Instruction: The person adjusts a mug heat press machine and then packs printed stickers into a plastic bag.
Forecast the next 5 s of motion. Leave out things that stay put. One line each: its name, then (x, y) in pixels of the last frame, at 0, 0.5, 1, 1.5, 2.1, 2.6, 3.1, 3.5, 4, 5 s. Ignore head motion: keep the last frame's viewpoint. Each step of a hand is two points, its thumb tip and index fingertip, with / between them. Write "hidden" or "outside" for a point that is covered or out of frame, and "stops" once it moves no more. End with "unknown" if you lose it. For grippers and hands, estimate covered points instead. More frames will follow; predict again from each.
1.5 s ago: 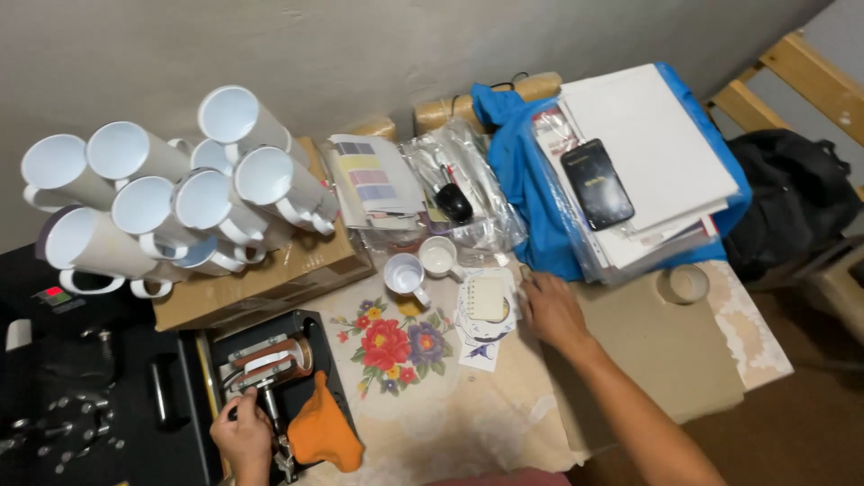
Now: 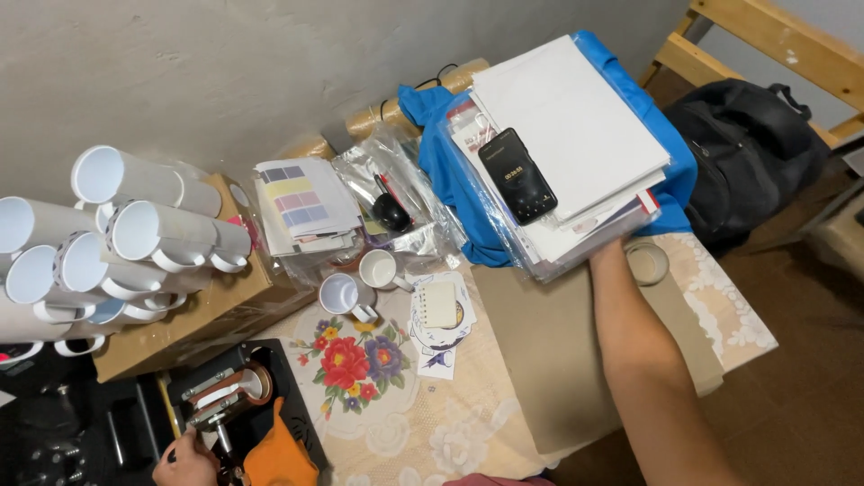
orange cloth: (278, 456) (278, 456) (278, 456) (278, 466) (278, 478) (269, 437) (272, 435) (266, 444) stops
mug press lever handle: (193, 451) (193, 451) (199, 428) (209, 425) (214, 421) (210, 424) (206, 424) (206, 425) (198, 432) (198, 431)
left hand: (189, 431)/(201, 457) (193, 428)/(205, 444) (205, 410)/(215, 418) (213, 406)/(225, 420) (221, 403)/(229, 422) (221, 406)/(230, 417) (215, 404)/(223, 423) (214, 405)/(221, 423) (208, 409)/(215, 428) (208, 410)/(215, 431)
right hand: (581, 224)/(575, 214) (569, 262)/(564, 250) (317, 453)/(318, 425) (262, 457)/(256, 445) (288, 459)/(272, 433) (272, 455)/(259, 445) (292, 453)/(264, 441) (284, 458)/(262, 450) stops

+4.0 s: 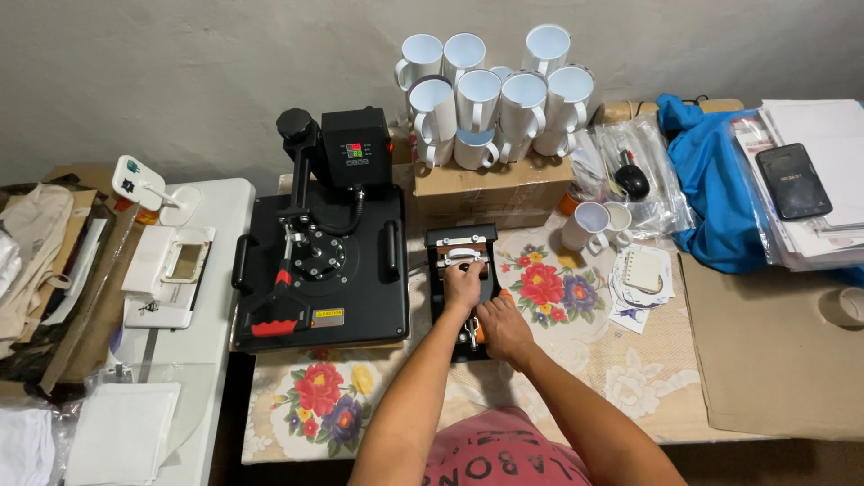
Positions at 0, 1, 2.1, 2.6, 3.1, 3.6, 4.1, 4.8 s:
orange cloth: (494, 316) (494, 316) (495, 316) (495, 314) (495, 314) (493, 317) (488, 326) (505, 296)
mug press lever handle: (464, 273) (464, 272) (463, 272) (464, 271) (463, 270) (464, 272) (475, 350) (487, 379)
left hand: (481, 257)/(481, 275) (480, 259)/(480, 277) (478, 256)/(479, 275) (479, 257)/(479, 277) (478, 256)/(477, 276) (477, 258)/(478, 275) (493, 348)/(494, 377) (490, 407)/(496, 402)
right hand: (491, 336)/(483, 320) (492, 337)/(482, 319) (494, 339)/(482, 318) (492, 336)/(483, 318) (490, 335)/(482, 317) (493, 338)/(483, 318) (484, 336)/(481, 308) (515, 295)/(519, 283)

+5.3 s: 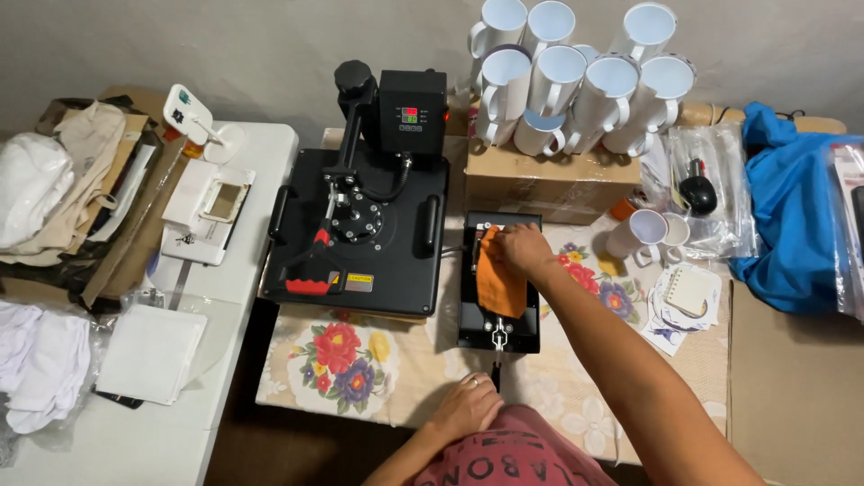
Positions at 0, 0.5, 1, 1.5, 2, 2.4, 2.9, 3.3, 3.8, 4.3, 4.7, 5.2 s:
orange cloth: (498, 277) (558, 304) (590, 339) (649, 370) (634, 412) outside outside outside outside outside outside outside
small white mug: (534, 258) (560, 273) (607, 313) (660, 353) (641, 388) (460, 479) outside outside outside outside outside outside
brown heat-resistant wrap sheet: hidden (566, 255) (574, 306) (594, 277) (580, 274) (580, 274) hidden hidden hidden hidden hidden hidden
left hand: (503, 400)/(496, 403) (500, 408)/(495, 414) (590, 362)/(591, 344) (586, 300)/(590, 280) (568, 387)/(566, 371) outside outside outside outside outside outside outside
right hand: (494, 256)/(499, 250) (588, 291)/(588, 275) (613, 344)/(620, 328) (662, 383)/(662, 370) (643, 413)/(643, 399) (496, 472)/(485, 464) outside outside outside outside outside outside/(120, 478)

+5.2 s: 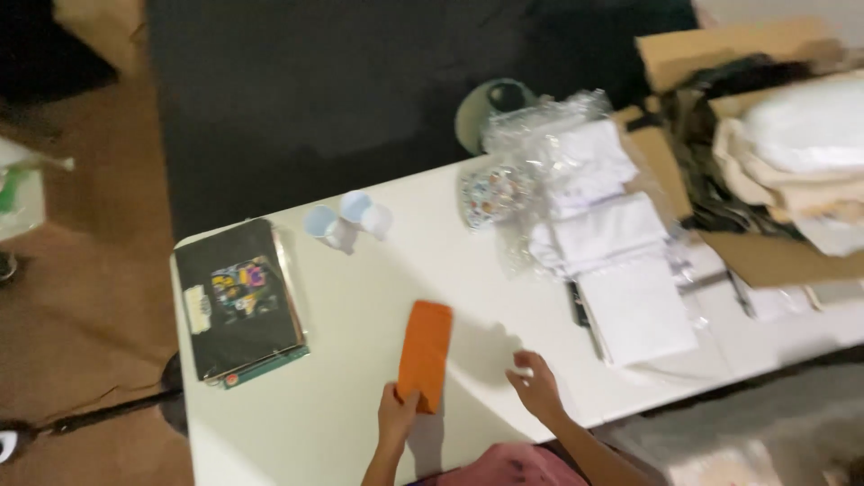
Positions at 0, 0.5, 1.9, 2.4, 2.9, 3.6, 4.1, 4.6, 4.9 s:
orange cloth: (424, 355) (458, 394) (466, 387) stops
stack of white paper: (635, 309) (635, 309) (640, 313) (589, 370) (532, 403) (473, 313) (465, 291) (451, 258) (451, 223)
clear bag of colorful stickers: (495, 194) (495, 194) (495, 194) (495, 194) (495, 194) (495, 194) (501, 192) (535, 183) (521, 188)
left hand: (416, 391)/(408, 389) (470, 425)/(463, 420) (627, 333)/(587, 332) (548, 349)/(563, 344) (508, 410)/(506, 389) (463, 307)/(439, 298) (451, 285)/(423, 290) (436, 252)/(414, 255) (435, 215)/(413, 221)
right hand: (509, 371)/(514, 355) (593, 441)/(596, 431) (663, 328)/(683, 313) (621, 408)/(639, 368) (558, 441)/(574, 380) (501, 303)/(511, 276) (541, 204)/(565, 185) (566, 159)/(570, 161) (577, 186)/(577, 188)

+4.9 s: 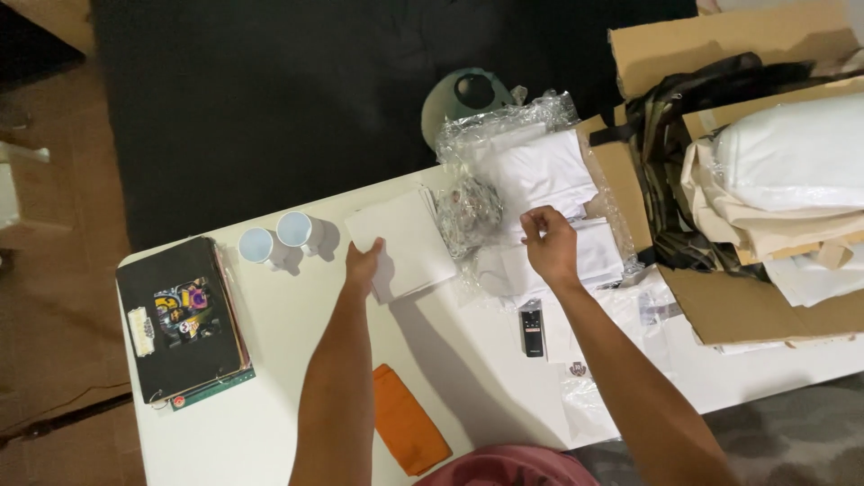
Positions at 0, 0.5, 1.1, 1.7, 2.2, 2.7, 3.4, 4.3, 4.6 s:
plastic bag with printed sticker sheets: (594, 337) (594, 337) (591, 331) (610, 366) (620, 378) (594, 393) (543, 392) (568, 397) (568, 378)
left hand: (382, 236)/(362, 239) (381, 247)/(349, 246) (483, 432)/(472, 411) (600, 402)/(586, 372) (607, 369)/(595, 327) (588, 399)/(574, 362) (507, 379)/(516, 356) (534, 367)/(541, 364) (537, 362)/(533, 354)
right hand: (524, 216)/(526, 217) (568, 336)/(587, 323) (611, 396)/(666, 387) (674, 430)/(670, 426) (654, 432)/(653, 430) (680, 432)/(698, 432) (575, 455)/(649, 420) (534, 481)/(594, 477) outside/(580, 447)

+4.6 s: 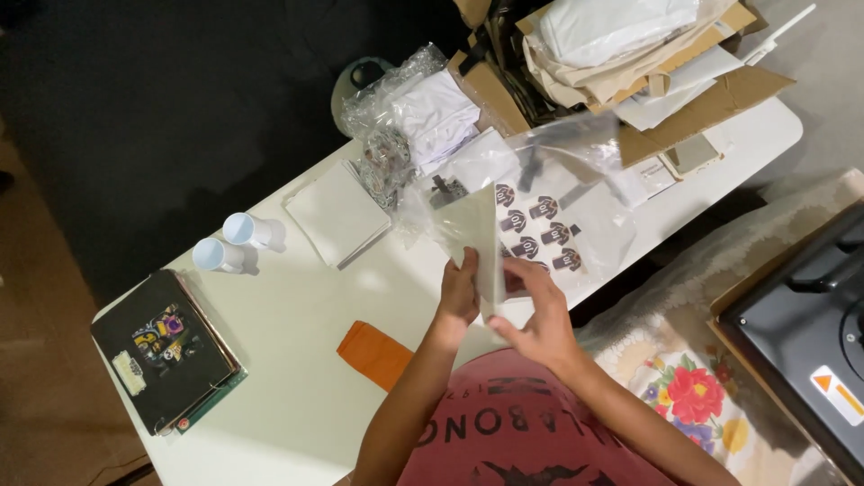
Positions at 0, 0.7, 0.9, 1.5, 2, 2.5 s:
plastic bag with printed sticker sheets: (497, 240) (521, 227) (519, 226) (523, 226) (518, 233) (529, 229)
left hand: (473, 243)/(475, 247) (465, 244)/(467, 245) (467, 245)/(470, 247) (463, 257)/(471, 252) (475, 259)/(480, 258) (485, 258)/(476, 242)
right hand: (487, 321)/(501, 263) (570, 248)/(567, 250) (578, 246)/(582, 243) (597, 241)/(596, 243) (580, 252)/(587, 248) (597, 264)/(599, 261)

